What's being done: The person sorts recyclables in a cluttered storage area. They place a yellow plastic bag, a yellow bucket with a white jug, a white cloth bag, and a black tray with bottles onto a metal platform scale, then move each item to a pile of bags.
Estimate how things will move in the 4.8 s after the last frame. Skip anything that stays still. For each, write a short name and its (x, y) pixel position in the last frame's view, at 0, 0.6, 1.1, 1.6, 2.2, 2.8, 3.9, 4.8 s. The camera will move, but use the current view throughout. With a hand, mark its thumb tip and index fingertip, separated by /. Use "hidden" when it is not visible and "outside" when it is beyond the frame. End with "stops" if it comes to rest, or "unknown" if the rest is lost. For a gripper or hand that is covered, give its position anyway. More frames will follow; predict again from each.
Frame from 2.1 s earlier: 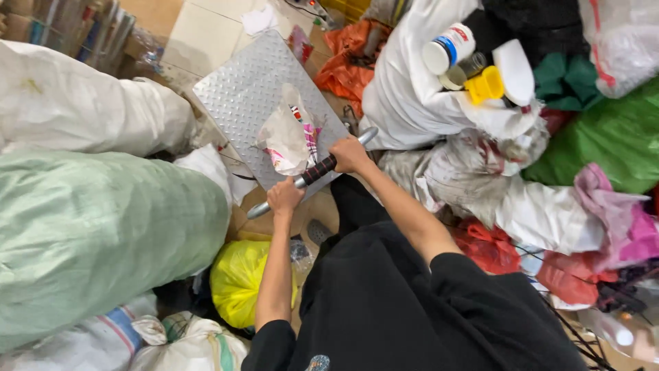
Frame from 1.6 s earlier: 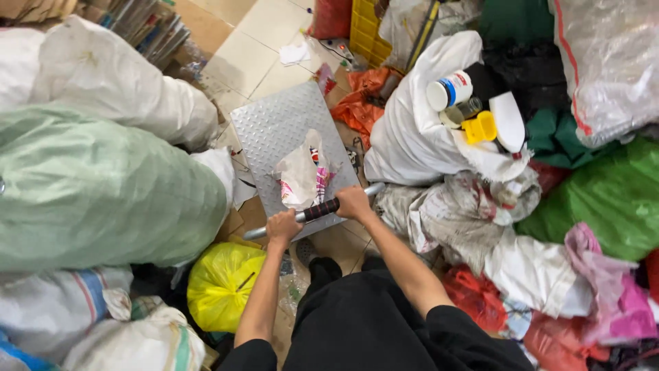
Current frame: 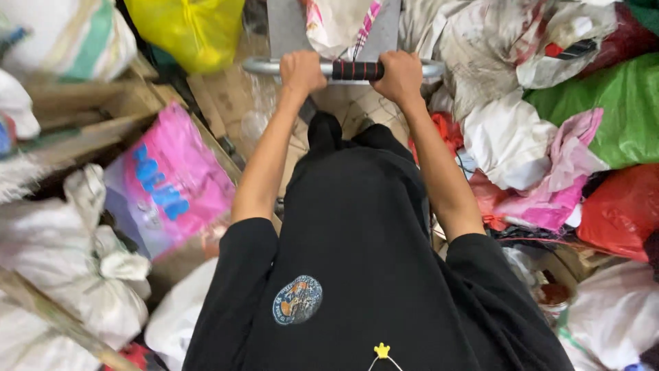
metal platform trolley: (335, 26) (348, 94) (357, 113) (458, 114) stops
white and pink printed sack: (340, 23) hidden hidden (350, 112) (333, 101) (358, 89) (530, 198) (592, 107)
left hand: (316, 75)/(314, 68) (322, 102)/(319, 96) (339, 131)/(335, 121) (336, 128)/(323, 125) (302, 145)/(288, 153) (304, 92)/(304, 93) (590, 230)/(597, 214) outside
right hand: (373, 74)/(383, 69) (380, 100)/(385, 88) (388, 127)/(396, 119) (384, 96)/(408, 86) (358, 110)/(360, 109) (394, 100)/(395, 92) (554, 244)/(557, 236) (626, 185)/(625, 174)

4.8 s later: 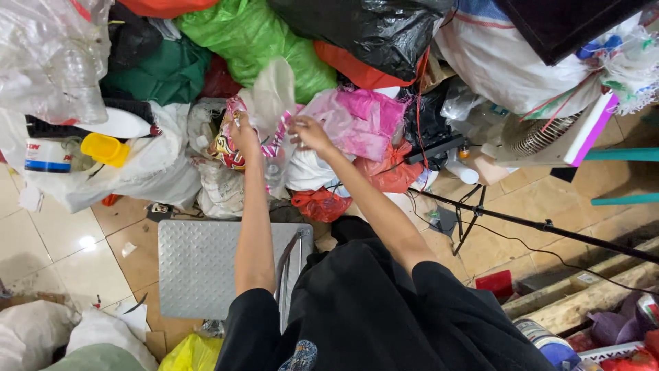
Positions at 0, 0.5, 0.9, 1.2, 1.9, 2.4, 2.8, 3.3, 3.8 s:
white and pink printed sack: (257, 118) (255, 118) (235, 119) (237, 112) stops
black tray with bottles and cups: (571, 23) (571, 23) (571, 23) (571, 23) (571, 23) outside outside outside (599, 23)
left hand: (243, 111)/(239, 107) (256, 113)/(226, 115) (299, 144)/(256, 130) (358, 174)/(332, 147) (444, 113)/(434, 90) outside outside outside outside
right hand: (292, 127)/(290, 118) (309, 145)/(310, 133) (345, 156)/(355, 137) (383, 182)/(401, 163) (529, 108)/(587, 86) outside outside outside (653, 104)/outside

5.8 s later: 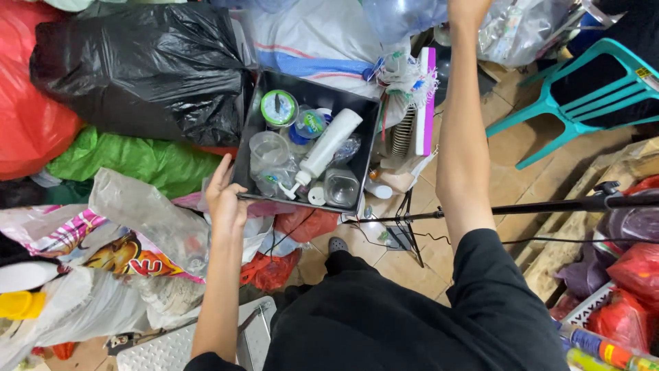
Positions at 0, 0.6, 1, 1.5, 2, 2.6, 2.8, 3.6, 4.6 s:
metal platform trolley: (180, 345) (180, 345) (180, 345) (180, 345) (180, 345) (180, 345) (180, 345) (180, 345) outside
black tray with bottles and cups: (307, 142) (248, 202) (123, 345) outside outside outside outside outside outside
large clear jug with red handle: (407, 15) (372, 45) (161, 221) outside outside outside outside (71, 366) (71, 366)
left hand: (242, 188)/(230, 154) (184, 274)/(169, 235) outside outside outside outside outside outside outside
right hand: outside (355, 101)/(366, 79) (218, 289)/(215, 260) outside outside outside outside outside outside

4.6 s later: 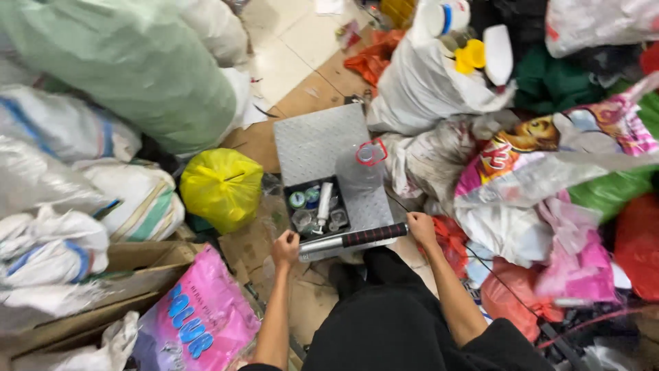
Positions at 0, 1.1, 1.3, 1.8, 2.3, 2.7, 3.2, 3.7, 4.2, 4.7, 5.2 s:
metal platform trolley: (327, 170) (321, 122) (316, 108) (314, 74) (310, 55) (311, 54) (310, 58) (311, 49) (304, 32) (301, 10) outside
left hand: (295, 231)/(293, 234) (299, 157)/(286, 154) (285, 133)/(281, 131) (276, 80)/(273, 80) (270, 60)/(266, 60) (269, 54)/(267, 56) (270, 54)/(268, 55) (270, 38)/(269, 40) (276, 10)/(274, 11) outside outside
right hand: (407, 210)/(409, 215) (374, 118)/(379, 133) (365, 94)/(371, 108) (355, 71)/(354, 67) (342, 49)/(343, 47) (334, 50)/(336, 47) (323, 48)/(324, 49) (318, 24)/(319, 20) outside outside outside

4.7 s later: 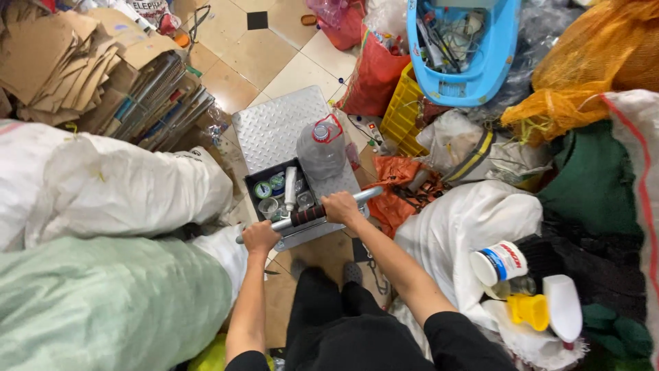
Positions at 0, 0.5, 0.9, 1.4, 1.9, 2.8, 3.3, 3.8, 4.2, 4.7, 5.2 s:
metal platform trolley: (293, 160) (271, 120) (258, 86) (245, 51) outside outside outside outside outside outside outside
left hand: (272, 230)/(268, 228) (258, 175)/(252, 174) (241, 130)/(236, 129) (219, 78)/(214, 73) (209, 15)/(205, 14) outside outside outside outside outside outside
right hand: (326, 210)/(328, 205) (309, 155)/(309, 149) (291, 112)/(290, 106) (267, 58)/(266, 53) outside outside outside outside outside outside outside

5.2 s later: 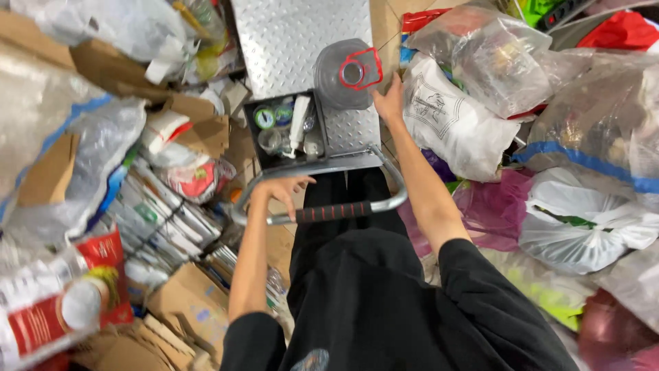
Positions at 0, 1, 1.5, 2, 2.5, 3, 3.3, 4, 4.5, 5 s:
large clear jug with red handle: (345, 75) (440, 108) (606, 129) outside outside outside outside outside hidden hidden
left hand: (292, 218)/(315, 179) (355, 94)/(353, 94) (455, 105)/(469, 104) outside outside outside outside outside outside (573, 128)/(585, 92)
right hand: (370, 90)/(394, 71) (450, 121)/(443, 118) (570, 208)/(557, 202) outside outside outside outside (652, 210)/(654, 207) (607, 230)/(622, 211) (552, 118)/(570, 111)

